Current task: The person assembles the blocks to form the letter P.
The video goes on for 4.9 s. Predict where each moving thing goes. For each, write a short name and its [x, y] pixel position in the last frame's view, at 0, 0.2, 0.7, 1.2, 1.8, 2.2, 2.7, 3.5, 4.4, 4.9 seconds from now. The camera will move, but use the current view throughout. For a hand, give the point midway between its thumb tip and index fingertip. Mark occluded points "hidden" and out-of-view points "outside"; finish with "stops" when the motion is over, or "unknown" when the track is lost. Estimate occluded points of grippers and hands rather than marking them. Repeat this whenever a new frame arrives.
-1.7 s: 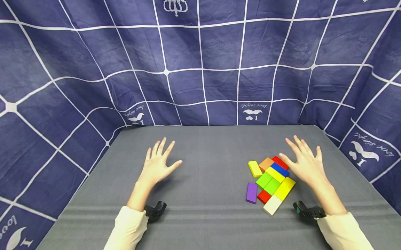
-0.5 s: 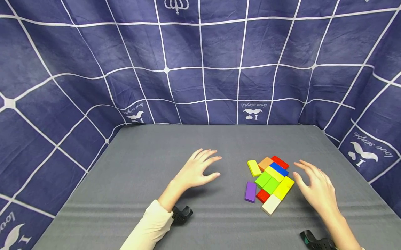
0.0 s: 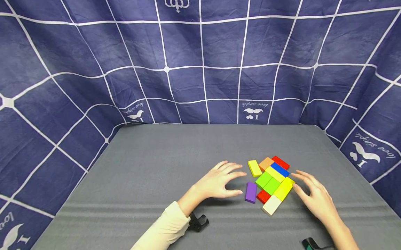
purple block: [251, 192] [251, 192] [252, 192] [249, 193] [245, 194] [245, 192] [236, 186] [217, 178] stops
long yellow block: [284, 189] [284, 189] [284, 189] [283, 191] [286, 193] [287, 195] [292, 193] [256, 190] [223, 195] [220, 199]
left hand: [243, 186] [248, 191] [255, 203] [253, 200] [251, 200] [250, 197] [240, 192] [220, 182] [219, 177] [217, 183]
right hand: [293, 181] [291, 184] [287, 190] [283, 194] [287, 195] [287, 197] [291, 195] [257, 195] [219, 199] [220, 186]

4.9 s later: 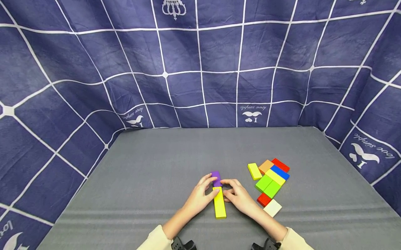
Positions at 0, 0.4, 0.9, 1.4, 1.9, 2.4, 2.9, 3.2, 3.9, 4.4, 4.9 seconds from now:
purple block: [216, 179] [216, 178] [222, 178] stops
long yellow block: [219, 203] [219, 203] [225, 202] [228, 201] [226, 199] [226, 199] [227, 200] [229, 203] stops
short yellow block: [254, 172] [254, 172] [254, 172] [254, 172] [254, 172] [254, 172] [254, 172] [254, 172] [254, 170] [246, 173] [233, 164]
left hand: [216, 186] [216, 193] [222, 193] [224, 193] [219, 192] [220, 193] [221, 195] [221, 194] [226, 198] stops
right hand: [219, 189] [218, 189] [223, 190] [226, 190] [226, 190] [225, 191] [225, 191] [226, 191] [250, 176] [245, 178] [233, 168]

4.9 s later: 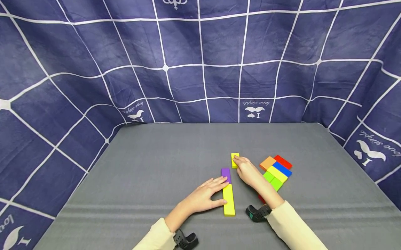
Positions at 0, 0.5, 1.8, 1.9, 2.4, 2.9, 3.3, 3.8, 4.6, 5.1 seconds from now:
short yellow block: [235, 160] [225, 160] [226, 165] stops
orange block: [268, 163] [268, 163] [268, 163] [268, 163] [266, 163] [251, 162] [237, 158] [230, 150] [224, 151] [224, 153]
right hand: [235, 165] [224, 164] [230, 166] [236, 165] [266, 165] [249, 167] [236, 163] [230, 154] [224, 157] [224, 158]

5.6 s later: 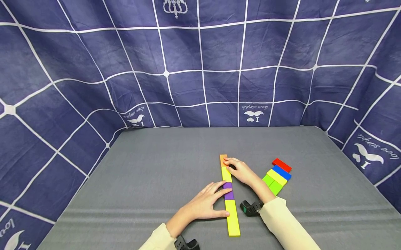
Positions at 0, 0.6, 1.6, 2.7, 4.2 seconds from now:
red rectangular block: [282, 165] [282, 165] [277, 163] [255, 161] [230, 149]
right hand: [223, 167] [225, 167] [277, 164] [250, 168] [230, 155]

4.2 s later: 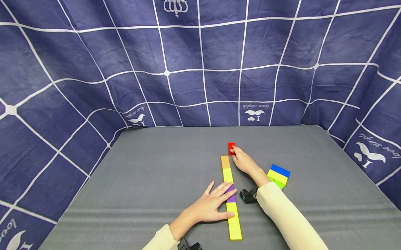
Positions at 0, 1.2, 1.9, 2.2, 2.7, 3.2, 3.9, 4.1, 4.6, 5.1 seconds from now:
blue block: [280, 171] [280, 171] [280, 171] [280, 171] [280, 171] [280, 171] [274, 169] [275, 169] [271, 166] [261, 163]
right hand: [231, 154] [225, 156] [225, 158] [225, 159] [229, 157] [241, 158] [269, 169] [274, 171] [271, 171] [259, 167]

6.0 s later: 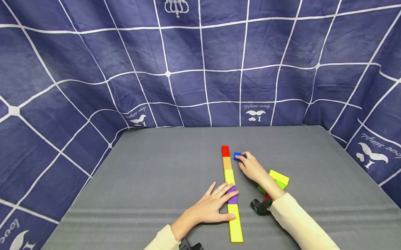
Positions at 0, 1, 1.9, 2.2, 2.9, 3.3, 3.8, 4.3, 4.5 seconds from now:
blue block: [239, 156] [236, 149] stops
short yellow block: [279, 178] [279, 178] [279, 178] [279, 178] [279, 178] [278, 177] [275, 175] [273, 172] [271, 168]
right hand: [236, 161] [233, 156] [235, 155] [242, 153] [272, 173] [279, 182] [277, 184] [276, 179] [272, 175]

